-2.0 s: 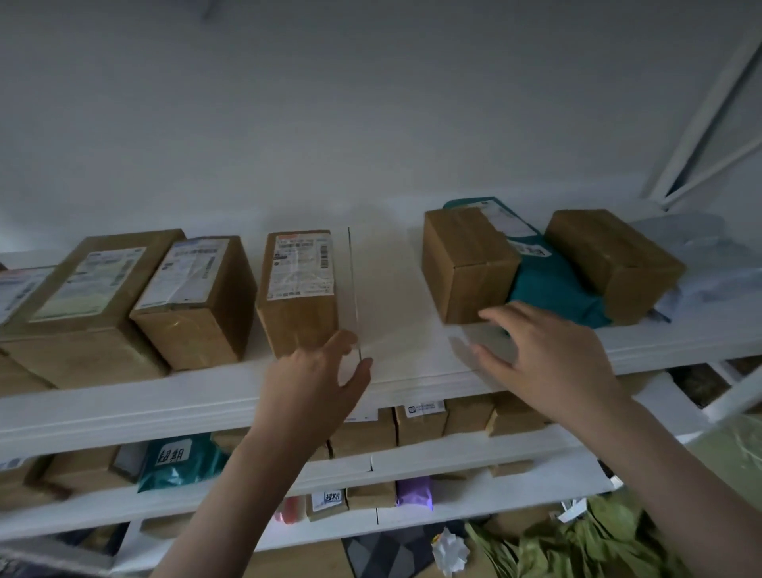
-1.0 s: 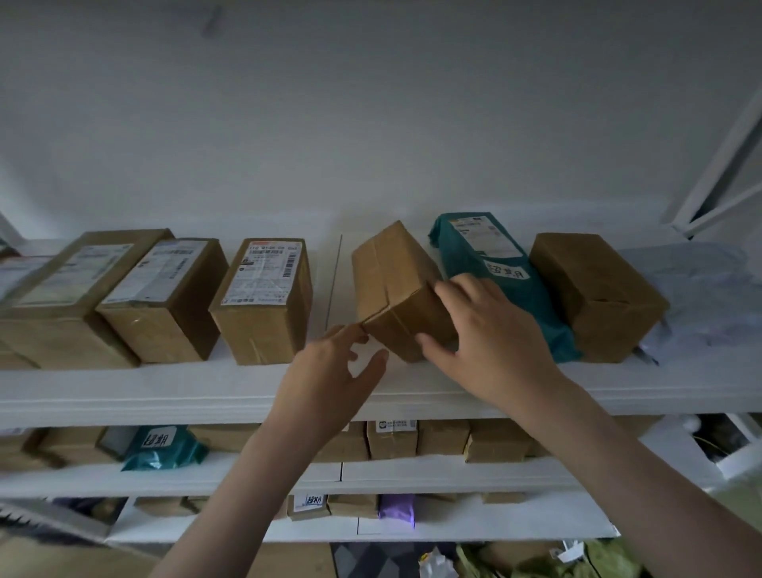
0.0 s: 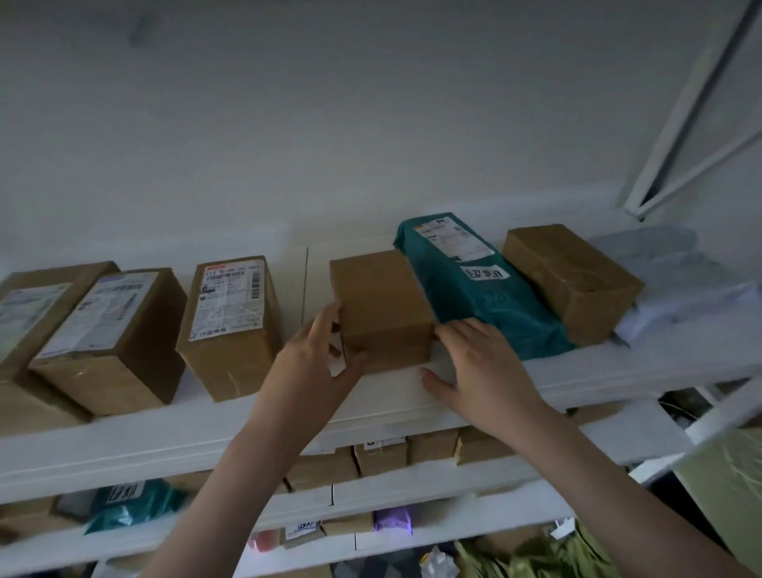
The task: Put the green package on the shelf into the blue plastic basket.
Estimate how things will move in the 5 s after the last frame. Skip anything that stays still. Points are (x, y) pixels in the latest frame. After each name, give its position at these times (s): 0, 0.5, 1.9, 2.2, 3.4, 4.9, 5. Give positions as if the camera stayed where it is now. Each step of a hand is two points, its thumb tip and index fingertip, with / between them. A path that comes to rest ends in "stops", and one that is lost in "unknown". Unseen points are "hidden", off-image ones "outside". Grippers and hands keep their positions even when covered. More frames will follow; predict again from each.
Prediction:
brown cardboard box with shipping label: (381, 307) (345, 303) (329, 287) (320, 307) stops
green plastic mailer package: (479, 284) (479, 284) (479, 284) (479, 284) (479, 284) (540, 303) (546, 295)
left hand: (367, 350)/(342, 293) (327, 366)/(309, 351) (323, 360)/(304, 305) (306, 360)/(295, 356) (452, 342)/(435, 315) (565, 389)/(497, 347) (571, 388)/(501, 337)
right hand: (420, 371)/(435, 349) (360, 346)/(363, 298) (359, 349)/(359, 285) (348, 356)/(346, 295) (539, 354)/(548, 305) (555, 399)/(531, 335) (565, 397)/(542, 332)

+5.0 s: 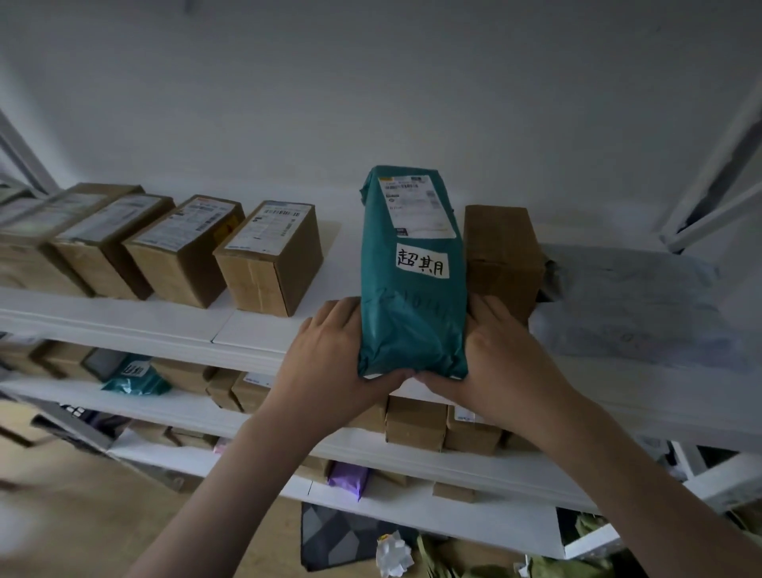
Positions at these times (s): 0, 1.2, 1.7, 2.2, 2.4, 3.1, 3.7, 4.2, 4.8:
green plastic mailer package: (412, 273) outside outside outside outside outside outside outside outside
left hand: (415, 368)/(385, 309) outside outside outside outside outside outside outside outside
right hand: (412, 375)/(438, 319) outside outside outside outside outside outside outside outside

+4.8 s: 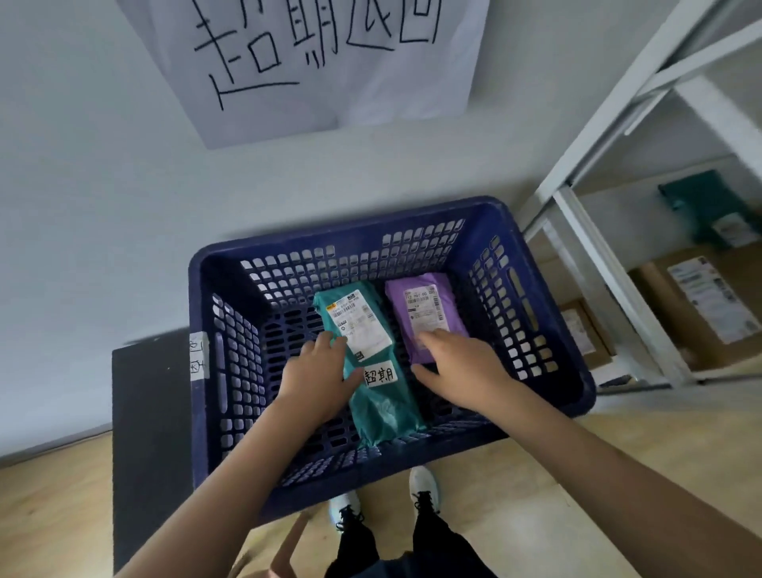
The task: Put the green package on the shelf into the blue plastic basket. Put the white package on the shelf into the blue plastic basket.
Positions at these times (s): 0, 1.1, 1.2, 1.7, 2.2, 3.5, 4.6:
left hand: (362, 367)/(343, 339) outside outside outside outside outside outside
right hand: (411, 364)/(417, 335) outside outside outside outside outside outside

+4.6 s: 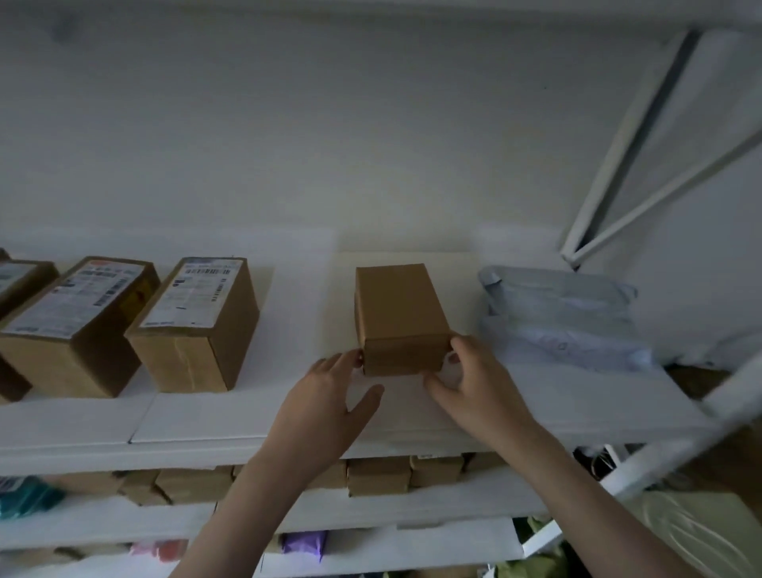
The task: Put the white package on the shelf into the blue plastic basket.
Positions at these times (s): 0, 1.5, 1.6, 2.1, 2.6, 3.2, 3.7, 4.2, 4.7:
brown cardboard box with handwritten sticker: (400, 318) (355, 287) (356, 283) (129, 299) hidden hidden outside outside outside
left hand: (382, 384)/(372, 355) (356, 342)/(335, 297) (357, 344)/(336, 295) (166, 433)/(99, 358) unknown
right hand: (423, 372)/(434, 347) (345, 348)/(351, 309) (354, 346)/(365, 303) (202, 406)/(190, 325) unknown

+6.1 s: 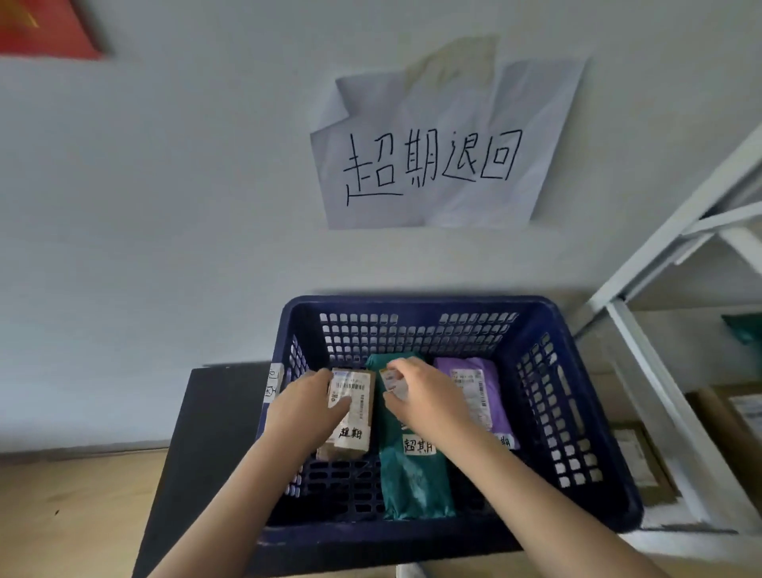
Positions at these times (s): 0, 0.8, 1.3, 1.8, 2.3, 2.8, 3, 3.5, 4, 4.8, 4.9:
left hand: (348, 393)/(333, 377) (600, 518)/(572, 462) outside outside outside outside outside outside outside outside outside
right hand: (383, 390)/(388, 364) (704, 572)/(684, 512) outside outside outside outside outside outside outside outside outside

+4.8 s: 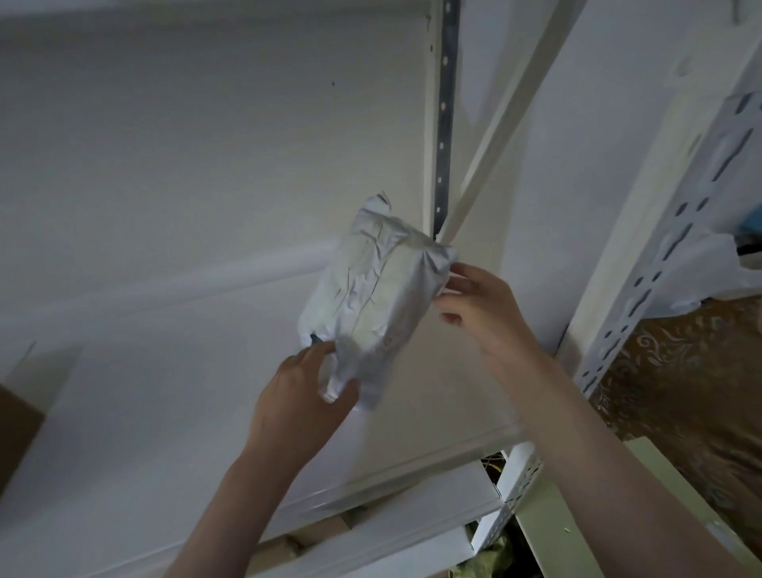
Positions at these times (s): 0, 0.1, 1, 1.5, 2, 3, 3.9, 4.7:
white plastic mailer package: (374, 298) (382, 296) (230, 391) (275, 356) (281, 318) outside hidden hidden
left hand: (352, 386)/(339, 348) (374, 386)/(356, 349) (175, 471)/(156, 436) (237, 414)/(209, 402) (249, 396)/(220, 381) unknown
right hand: (437, 305)/(430, 279) (437, 285)/(429, 266) (247, 426)/(266, 377) (317, 394)/(340, 374) (341, 373)/(362, 332) outside unknown

